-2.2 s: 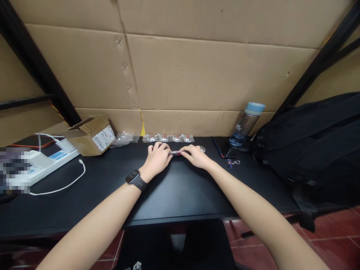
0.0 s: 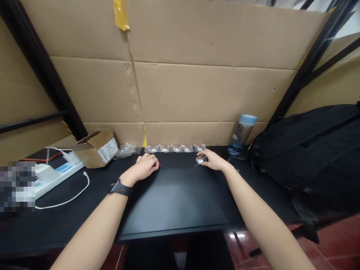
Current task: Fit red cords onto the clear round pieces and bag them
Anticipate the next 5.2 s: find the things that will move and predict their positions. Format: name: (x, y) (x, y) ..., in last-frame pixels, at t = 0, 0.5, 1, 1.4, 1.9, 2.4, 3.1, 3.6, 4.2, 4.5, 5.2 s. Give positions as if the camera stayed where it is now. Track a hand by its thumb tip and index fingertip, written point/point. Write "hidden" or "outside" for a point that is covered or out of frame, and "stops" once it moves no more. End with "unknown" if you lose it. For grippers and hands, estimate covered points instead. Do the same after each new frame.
shiny clear round piece: (200, 159) (195, 160) (181, 160) (177, 161) (176, 161) (176, 160) (185, 171) (187, 177) stops
shiny clear round piece: hidden hidden hidden hidden hidden (200, 159) (199, 160) (199, 160) (200, 160) (201, 160) (178, 161)
short red cord: hidden (157, 164) (177, 163) (176, 162) (176, 162) (176, 161) (187, 168) (190, 173) (190, 173) (190, 173) hidden
short red cord: hidden hidden hidden hidden hidden hidden hidden hidden (157, 164) (165, 162) (173, 163)
left hand: (157, 166)/(156, 169) (154, 170)/(154, 172) (175, 164)/(176, 163) (175, 162)/(175, 163) (174, 162)/(175, 162) (173, 163)/(174, 162) (152, 162)/(153, 164) (149, 169)/(149, 171) (153, 164)/(154, 166) (164, 164)/(163, 165) (173, 165)/(173, 164)
right hand: (202, 163)/(197, 156) (196, 165)/(192, 158) (183, 167)/(182, 156) (178, 169)/(180, 156) (176, 169)/(179, 159) (178, 165)/(178, 163) (188, 168)/(190, 170) (196, 167)/(194, 163) (201, 164)/(198, 160) (202, 164)/(199, 159) (181, 168)/(178, 157)

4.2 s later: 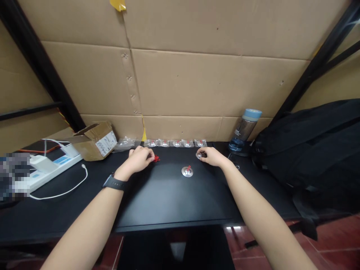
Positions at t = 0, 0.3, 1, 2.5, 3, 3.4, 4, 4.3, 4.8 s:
shiny clear round piece: (200, 155) (200, 155) (177, 155) (174, 158) stops
short red cord: (156, 158) (164, 156) (172, 158) stops
left hand: (152, 158)/(152, 160) (163, 158)/(161, 159) (172, 160)/(172, 159) (173, 159)/(174, 160) (173, 159)/(173, 161) (174, 158)/(173, 160) (172, 160)/(173, 162) (172, 160)/(174, 162) (172, 158)/(174, 158)
right hand: (201, 159)/(197, 155) (202, 159)/(198, 155) (179, 163)/(177, 152) (176, 166)/(174, 155) (174, 166)/(176, 154) (175, 159)/(177, 156) (174, 168)/(177, 159) (174, 169)/(175, 155) (174, 166)/(177, 152)

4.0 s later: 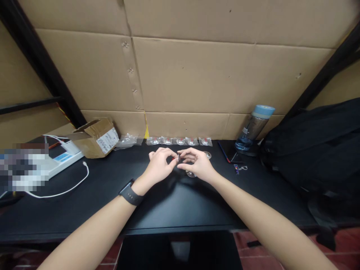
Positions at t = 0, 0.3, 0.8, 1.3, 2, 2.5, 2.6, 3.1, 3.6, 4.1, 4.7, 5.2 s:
shiny clear round piece: (191, 173) (191, 173) (191, 173) (191, 173) (191, 173) (191, 173) (191, 173) (191, 173) (191, 173) (191, 173) (191, 160) (185, 153)
shiny clear round piece: (179, 158) (178, 158) (180, 156) (180, 157) (181, 157) (181, 158) (181, 158) (181, 160) (180, 163) (180, 168) (177, 152) (176, 152)
short red cord: hidden hidden hidden hidden hidden hidden hidden hidden hidden (192, 169) (193, 158) (188, 153)
short red cord: (177, 159) (176, 158) (178, 156) (178, 157) (179, 157) (180, 158) (180, 158) (182, 160) (184, 161) (178, 167) (174, 152) (174, 152)
left hand: (176, 160)/(177, 162) (176, 160)/(178, 162) (176, 157)/(178, 157) (177, 156)/(178, 157) (177, 157)/(177, 159) (177, 158)/(178, 161) (178, 159)/(178, 161) (184, 168)/(183, 157) (182, 168)/(184, 163) (179, 166)/(180, 168) (174, 152)/(175, 153) (175, 152)/(174, 152)
right hand: (178, 169)/(182, 158) (179, 169)/(180, 155) (179, 166)/(182, 151) (184, 156)/(181, 157) (182, 160)/(181, 161) (184, 161)/(183, 163) (184, 161)/(184, 164) (186, 162)/(186, 164) (188, 161)/(189, 163) (194, 175)/(193, 173) (194, 158)/(193, 160) (191, 154)/(190, 155)

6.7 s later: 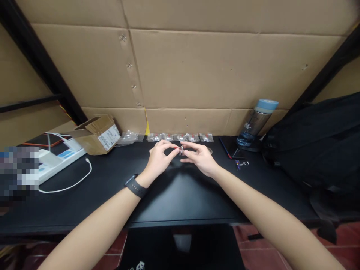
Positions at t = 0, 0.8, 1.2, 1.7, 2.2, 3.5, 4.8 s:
shiny clear round piece: (183, 151) (188, 143) (189, 142) (196, 141) (198, 141) (193, 161) (188, 160)
shiny clear round piece: (181, 151) (187, 143) (187, 142) (194, 141) (197, 141) (192, 163) (187, 161)
short red cord: (184, 151) (190, 143) (190, 143) hidden hidden (195, 159) (191, 158)
short red cord: (179, 150) (183, 143) (183, 143) (191, 141) (192, 142) hidden hidden
small clear plastic bag: hidden (130, 137) (131, 134) (179, 153) (181, 155) (182, 156) (183, 156)
left hand: (178, 151)/(178, 149) (128, 139)/(130, 137) (131, 132)/(132, 132) (184, 167)/(190, 158) (180, 169)/(183, 166) (185, 175)/(191, 167) (183, 178)/(191, 170)
right hand: (185, 153)/(182, 143) (190, 146)/(188, 138) (191, 144)/(189, 139) (195, 142)/(194, 136) (199, 142)/(195, 137) (197, 164)/(191, 160) (191, 161)/(192, 159)

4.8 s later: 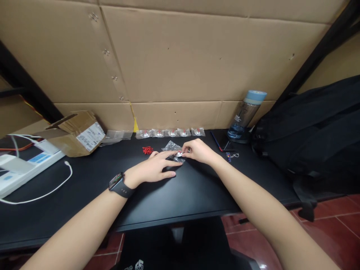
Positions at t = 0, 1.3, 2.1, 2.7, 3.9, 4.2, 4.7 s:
shiny clear round piece: (179, 154) (172, 153) (176, 153) (179, 155) (141, 139) stops
shiny clear round piece: (179, 156) (172, 153) (175, 154) (177, 156) (140, 140) stops
small clear plastic bag: (174, 151) (173, 160) (176, 153) (178, 155) (139, 139) stops
left hand: (175, 174)/(183, 164) (162, 161)/(169, 156) (169, 153)/(164, 159) (176, 163)/(179, 153) (137, 139)/(134, 134) (150, 148)/(149, 146) (151, 156)/(153, 152)
right hand: (183, 156)/(183, 153) (184, 156)/(181, 150) (183, 155)/(180, 145) (185, 161)/(176, 152) (185, 146)/(185, 144) (198, 149)/(194, 142) (196, 152)/(192, 146)

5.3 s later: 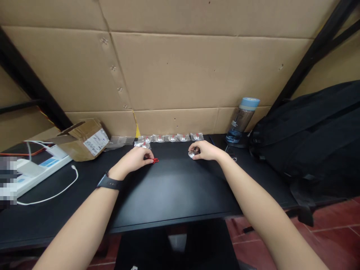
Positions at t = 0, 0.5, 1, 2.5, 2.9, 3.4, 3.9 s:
shiny clear round piece: (193, 153) (192, 152) (191, 150) (170, 151) stops
short red cord: hidden (155, 160) (156, 157) (168, 151) stops
left hand: (154, 161)/(153, 161) (155, 160)/(155, 159) (156, 157)/(157, 155) (170, 153)/(168, 150) stops
right hand: (194, 159)/(190, 153) (193, 157)/(189, 152) (191, 157)/(188, 151) (170, 161)/(171, 149) (171, 160)/(170, 149) (171, 159)/(173, 146) (171, 160)/(173, 147)

